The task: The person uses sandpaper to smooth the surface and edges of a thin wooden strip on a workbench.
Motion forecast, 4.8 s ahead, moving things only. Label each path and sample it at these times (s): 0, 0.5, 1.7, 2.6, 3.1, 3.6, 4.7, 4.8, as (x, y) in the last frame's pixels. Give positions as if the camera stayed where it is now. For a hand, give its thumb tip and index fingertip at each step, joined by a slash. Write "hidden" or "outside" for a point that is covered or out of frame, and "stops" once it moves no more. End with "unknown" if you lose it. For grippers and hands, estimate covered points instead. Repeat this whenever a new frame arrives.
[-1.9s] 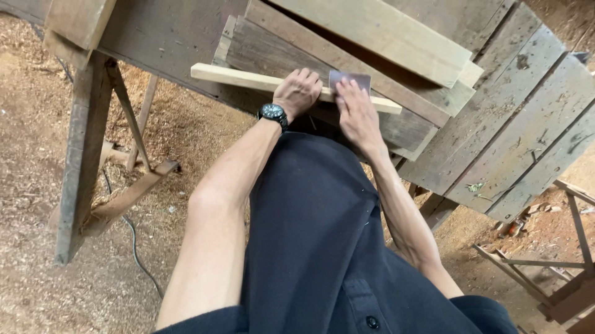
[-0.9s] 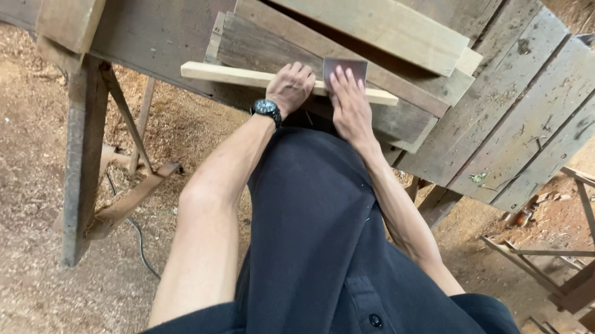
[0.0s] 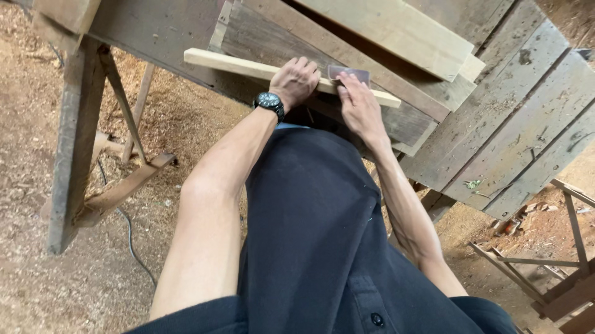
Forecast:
piece of sandpaper: (349, 79) (347, 85) (349, 81) (354, 77) (358, 65) (355, 79) (351, 70) (349, 72)
left hand: (314, 78)/(309, 80) (310, 75)/(305, 78) (312, 71)/(309, 73) (317, 69)/(312, 72) (317, 69)/(312, 73) (317, 70)/(312, 73) (313, 67)/(309, 69) (313, 65)/(308, 69)
right hand: (341, 87)/(339, 73) (342, 91)/(343, 83) (343, 88)/(344, 92) (342, 96)/(342, 74) (342, 85)/(345, 63) (343, 101)/(342, 76) (339, 84)/(339, 67) (336, 79)/(337, 68)

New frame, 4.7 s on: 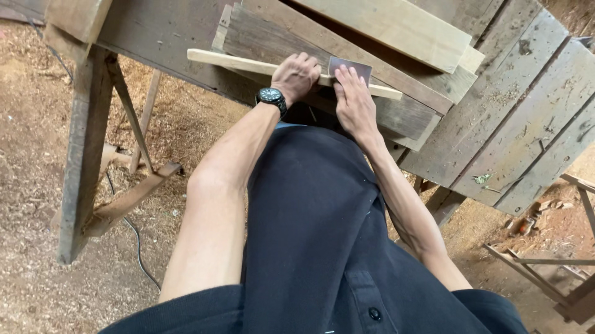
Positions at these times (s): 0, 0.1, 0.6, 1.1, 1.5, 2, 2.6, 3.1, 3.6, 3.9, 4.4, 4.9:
right hand: (338, 85)/(337, 70) (336, 81)/(336, 71) (337, 86)/(336, 73) (336, 83)/(336, 68) (333, 98)/(333, 79) (334, 83)/(336, 67) (338, 79)/(337, 74) (338, 87)/(339, 75) (338, 82)/(341, 67) (337, 84)/(341, 65) (340, 92)/(343, 72) (342, 82)/(345, 62)

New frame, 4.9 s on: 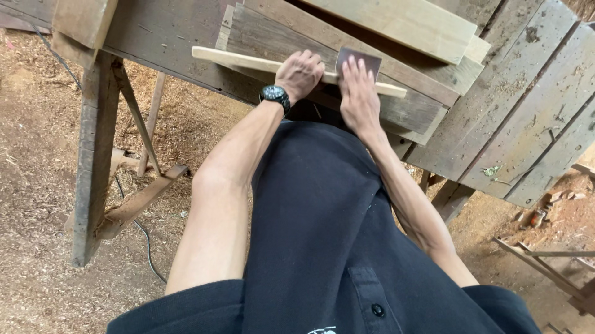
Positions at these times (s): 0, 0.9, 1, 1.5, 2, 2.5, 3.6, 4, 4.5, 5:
thin pale wooden strip: (299, 71) (293, 72) (294, 74) (294, 71) (297, 67) (296, 69) (301, 87) (306, 82) (311, 81) (305, 81)
piece of sandpaper: (358, 66) (384, 81) (417, 87) (364, 81) (370, 65) (408, 62) (408, 172) (354, 134) (393, 132) (421, 132)
left hand: (317, 69)/(313, 73) (310, 67)/(307, 73) (309, 66)/(305, 73) (312, 68)/(309, 71) (313, 70)/(308, 66) (309, 67)/(306, 69) (320, 80)/(329, 67) (323, 72)/(334, 60) (327, 71)/(337, 61) (325, 70)/(332, 65)
right hand: (344, 80)/(346, 59) (388, 97)/(380, 78) (426, 83)/(411, 82) (379, 67)/(371, 76) (389, 58)/(384, 59) (424, 53)/(418, 66) (414, 196)/(419, 189) (343, 153)/(356, 144) (390, 154)/(402, 149) (423, 153)/(436, 147)

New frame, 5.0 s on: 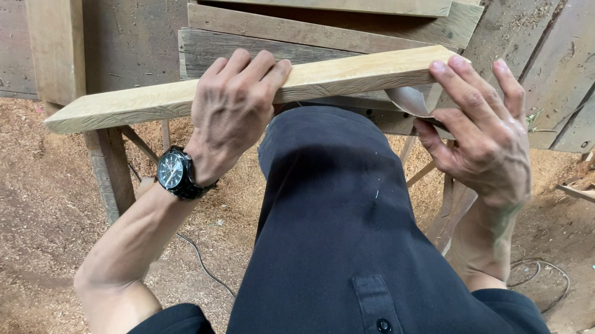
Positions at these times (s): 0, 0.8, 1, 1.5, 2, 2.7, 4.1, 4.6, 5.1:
thin pale wooden strip: (256, 90) (258, 86) (259, 76) (260, 73) (267, 81) (273, 78) stops
piece of sandpaper: (411, 103) (491, 53) (382, 20) (347, 37) (344, 45) (350, 50) (353, 46) stops
left hand: (272, 72)/(280, 63) (272, 73)/(274, 69) (264, 70)/(260, 68) (264, 66)/(268, 63) (293, 69)/(300, 60) (304, 68)/(305, 65) stops
right hand: (419, 126)/(433, 115) (486, 82)/(487, 69) (379, 56)/(368, 43) (350, 64)/(328, 47) (342, 69)/(329, 49) (342, 74)/(334, 54) (341, 63)/(336, 48) stops

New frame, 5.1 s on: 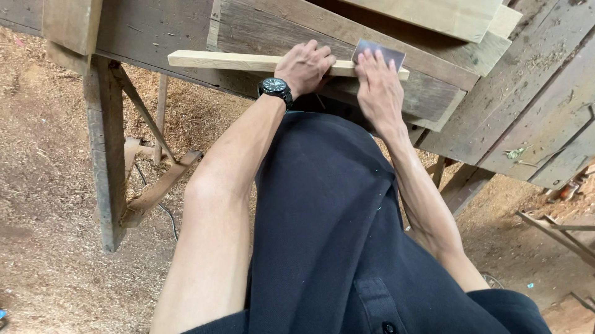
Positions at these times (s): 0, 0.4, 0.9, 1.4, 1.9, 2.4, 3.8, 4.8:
right hand: (359, 68)/(360, 53) (358, 69)/(360, 52) (360, 75)/(360, 59) (358, 67)/(359, 60) (358, 64)/(359, 57) (357, 77)/(358, 58) (355, 60)/(355, 67) (358, 65)/(353, 57)

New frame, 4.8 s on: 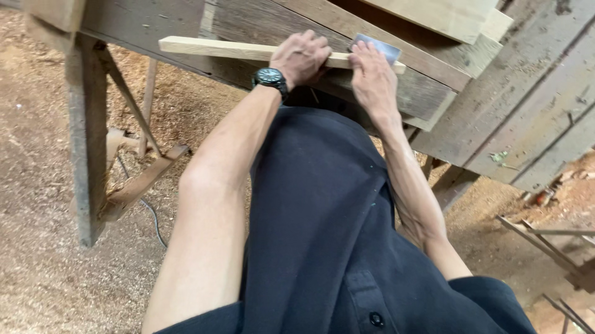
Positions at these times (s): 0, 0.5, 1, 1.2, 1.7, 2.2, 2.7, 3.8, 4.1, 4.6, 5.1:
piece of sandpaper: (376, 52) (365, 57) (366, 54) (366, 54) (369, 63) (370, 58) (367, 58) (370, 64) (368, 56) (368, 63) (367, 68)
left hand: (322, 55)/(319, 54) (309, 57)/(312, 56) (310, 59)/(314, 58) (313, 57)/(313, 56) (314, 56)/(313, 54) (314, 55)/(316, 55) (316, 54)/(314, 54) (312, 67)/(314, 57) (313, 55)/(316, 57) stops
right hand: (354, 61)/(348, 54) (350, 73)/(347, 51) (348, 69)/(349, 52) (349, 65)/(347, 49) (354, 67)/(352, 60) (351, 65)/(348, 67) (345, 66)/(347, 52) (352, 75)/(354, 58) (347, 68)/(348, 55) (350, 65)/(346, 57) (349, 63)/(347, 61)

